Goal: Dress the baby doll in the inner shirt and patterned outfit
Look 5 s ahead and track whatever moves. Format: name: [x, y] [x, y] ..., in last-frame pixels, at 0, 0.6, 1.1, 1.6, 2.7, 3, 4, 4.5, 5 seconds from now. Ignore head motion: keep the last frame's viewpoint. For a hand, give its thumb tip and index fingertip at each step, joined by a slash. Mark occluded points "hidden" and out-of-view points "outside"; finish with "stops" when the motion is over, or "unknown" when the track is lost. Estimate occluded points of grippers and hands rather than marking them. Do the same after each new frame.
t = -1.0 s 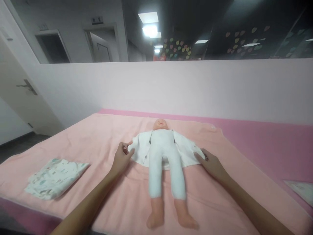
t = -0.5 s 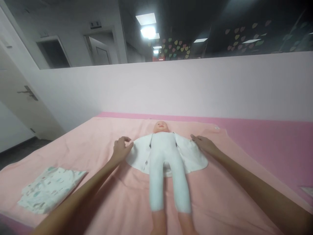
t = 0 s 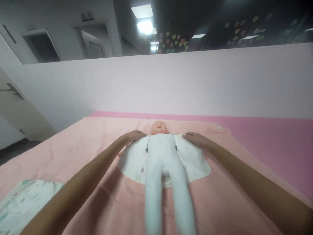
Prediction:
white inner shirt: [188, 157] [189, 167] [189, 166] [189, 169] [192, 166] [187, 155] [193, 157] [195, 159] [196, 160]
left hand: [147, 136]/[144, 137] [151, 136]/[151, 143] [149, 151]/[153, 136] [151, 153]/[153, 139] [151, 144]/[153, 136] [151, 162]/[153, 143] [149, 182]/[149, 184] [154, 187]/[162, 187] unknown
right hand: [183, 137]/[183, 138] [173, 137]/[169, 136] [176, 145]/[169, 134] [174, 148]/[169, 136] [179, 143]/[176, 130] [185, 158]/[179, 144] [192, 184]/[193, 191] [191, 193]/[176, 186] [189, 198]/[175, 193]

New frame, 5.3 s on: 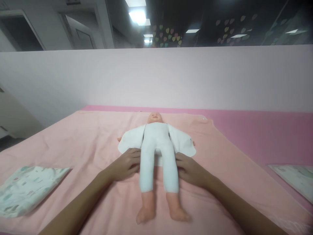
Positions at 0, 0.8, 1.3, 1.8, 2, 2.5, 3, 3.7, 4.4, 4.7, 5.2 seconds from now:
white inner shirt: [179, 142] [179, 141] [180, 144] [181, 145] [181, 145] [178, 145] [179, 146] [181, 153] [183, 149] stops
left hand: [142, 164]/[147, 168] [138, 153]/[141, 153] [124, 146]/[118, 147] [121, 147]/[118, 146] [120, 144]/[118, 140] [128, 140]/[128, 134] [126, 133]/[128, 135] [146, 127]/[148, 127] [129, 183]/[130, 160] outside outside
right hand: [176, 168]/[169, 171] [179, 159]/[176, 159] [191, 148]/[196, 149] [196, 149]/[200, 152] [195, 147]/[197, 143] [186, 143]/[185, 138] [188, 135]/[184, 137] [168, 128]/[166, 126] outside/[165, 219] unknown

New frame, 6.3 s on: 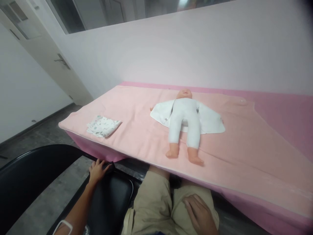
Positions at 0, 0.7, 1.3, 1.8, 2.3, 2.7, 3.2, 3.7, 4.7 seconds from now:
left hand: [110, 164]/[108, 162] [112, 166]/[107, 163] [94, 181]/[91, 183] [107, 177]/[99, 176] [118, 173]/[111, 165] [119, 170]/[111, 164] [119, 171]/[112, 164] [117, 175]/[108, 170] [118, 179]/[113, 174]

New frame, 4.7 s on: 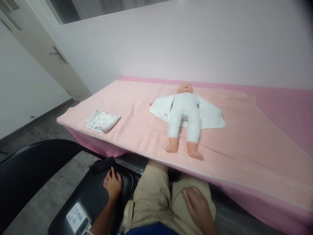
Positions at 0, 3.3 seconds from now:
left hand: [118, 173]/[113, 168] [152, 160]/[155, 161]
right hand: [186, 195]/[182, 196] [138, 211]/[107, 226]

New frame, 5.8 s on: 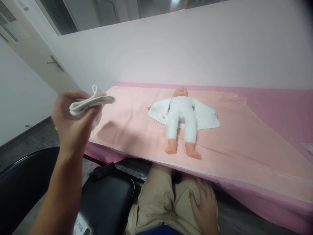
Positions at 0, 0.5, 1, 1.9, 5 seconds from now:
patterned baby pants: [94, 108] [198, 208] [205, 128] [210, 91] [185, 95]
left hand: [97, 105]/[86, 99] [197, 212]/[184, 187] [249, 86]/[234, 69] [207, 47]/[202, 67] [189, 57]/[187, 67]

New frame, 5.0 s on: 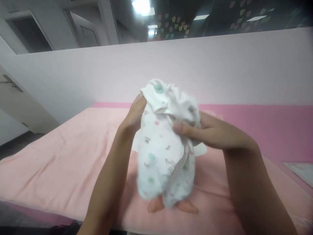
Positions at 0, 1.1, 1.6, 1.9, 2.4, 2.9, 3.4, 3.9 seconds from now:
patterned baby pants: [165, 140] [186, 133] [183, 128] [193, 123] [187, 132] [163, 203] [164, 212] [167, 197]
left hand: [162, 94]/[164, 101] [172, 116]/[168, 114] [168, 104]/[169, 101] [170, 142]/[179, 119] [180, 142]/[183, 135] [161, 206]/[161, 204] [151, 217]/[155, 219] [149, 195]/[152, 185]
right hand: [174, 134]/[162, 128] [197, 138]/[178, 126] [194, 161]/[185, 149] [208, 123]/[204, 137] [200, 133]/[189, 130] [177, 207]/[179, 207] [169, 209]/[164, 196] [170, 196]/[166, 188]

